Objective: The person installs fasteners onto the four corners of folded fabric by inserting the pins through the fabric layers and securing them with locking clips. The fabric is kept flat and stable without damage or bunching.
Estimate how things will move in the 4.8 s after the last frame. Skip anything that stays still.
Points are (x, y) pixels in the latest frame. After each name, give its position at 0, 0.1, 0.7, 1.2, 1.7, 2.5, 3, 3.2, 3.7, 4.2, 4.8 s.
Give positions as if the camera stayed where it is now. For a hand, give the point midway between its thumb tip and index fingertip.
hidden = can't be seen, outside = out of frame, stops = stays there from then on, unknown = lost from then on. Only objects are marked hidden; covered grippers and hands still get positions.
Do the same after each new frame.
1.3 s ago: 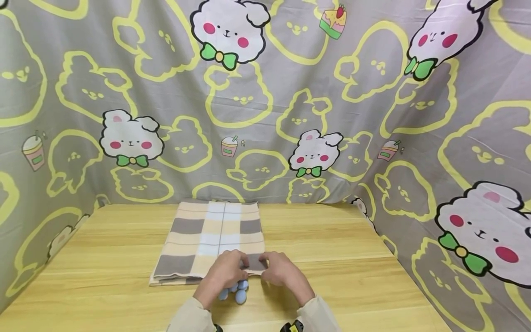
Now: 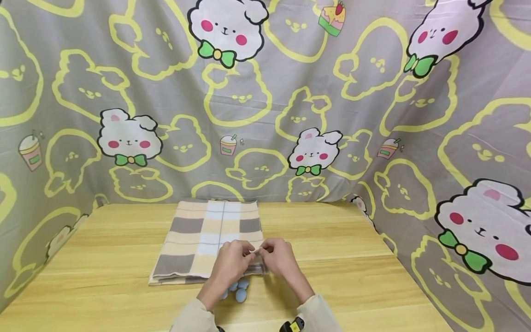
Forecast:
small blue fastener pin: hidden hidden (287, 266) (287, 266) (286, 265) hidden hidden hidden hidden hidden (258, 254)
right hand: (259, 253) (259, 253) (277, 245) (290, 265) (291, 267) (282, 257) (259, 256) stops

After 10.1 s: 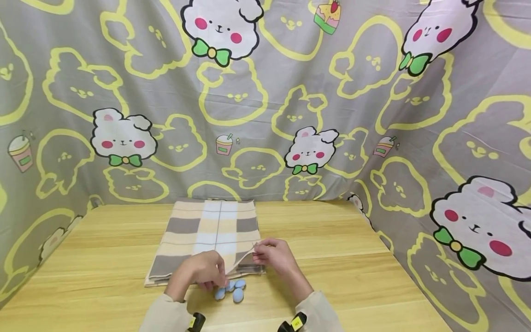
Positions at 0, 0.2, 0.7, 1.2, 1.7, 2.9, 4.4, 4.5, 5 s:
round blue locking clip: (220, 294) (219, 294) (217, 293) (228, 250) (239, 244) (243, 244) (249, 244) stops
left hand: (223, 286) (221, 292) (219, 291) (231, 254) (241, 246) (244, 243) stops

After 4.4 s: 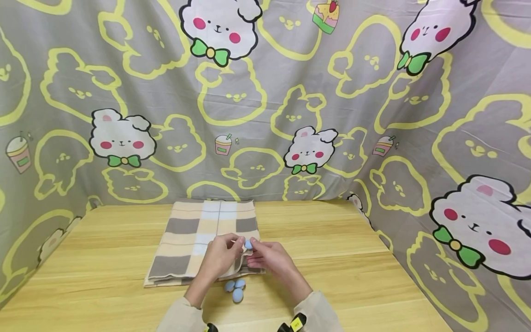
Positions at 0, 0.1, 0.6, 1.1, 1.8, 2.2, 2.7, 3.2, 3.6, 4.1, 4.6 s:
round blue locking clip: (248, 244) (248, 244) (247, 246) (247, 248) (250, 246) (249, 246) (244, 242) (208, 224) (188, 229) hidden hidden
left hand: (245, 243) (245, 245) (246, 243) (246, 246) (248, 255) (247, 260) (242, 254) (208, 235) (187, 242) (185, 246) (214, 245)
right hand: (248, 247) (247, 247) (247, 247) (246, 248) (250, 246) (249, 246) (250, 249) (254, 248) (258, 248) (255, 268) (252, 267)

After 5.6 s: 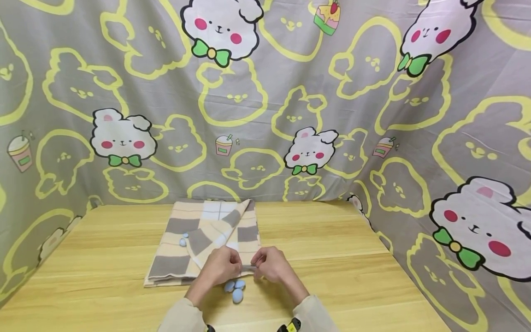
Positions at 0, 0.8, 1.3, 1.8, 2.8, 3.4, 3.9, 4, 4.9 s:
small blue fastener pin: hidden hidden hidden hidden (277, 264) (267, 258) (258, 253) (255, 255) (252, 258)
left hand: (239, 272) (246, 263) (248, 260) (243, 256) stops
right hand: (254, 273) (253, 257) (250, 255) (266, 246) (282, 264) (283, 259) (258, 255) (255, 256) (252, 260)

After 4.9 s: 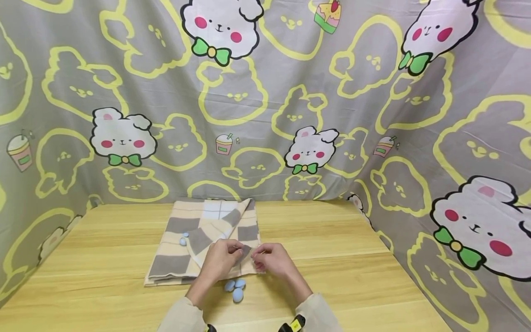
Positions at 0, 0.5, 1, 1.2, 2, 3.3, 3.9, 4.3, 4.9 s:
left hand: (243, 253) (244, 253) (248, 252) (250, 252) (250, 257) stops

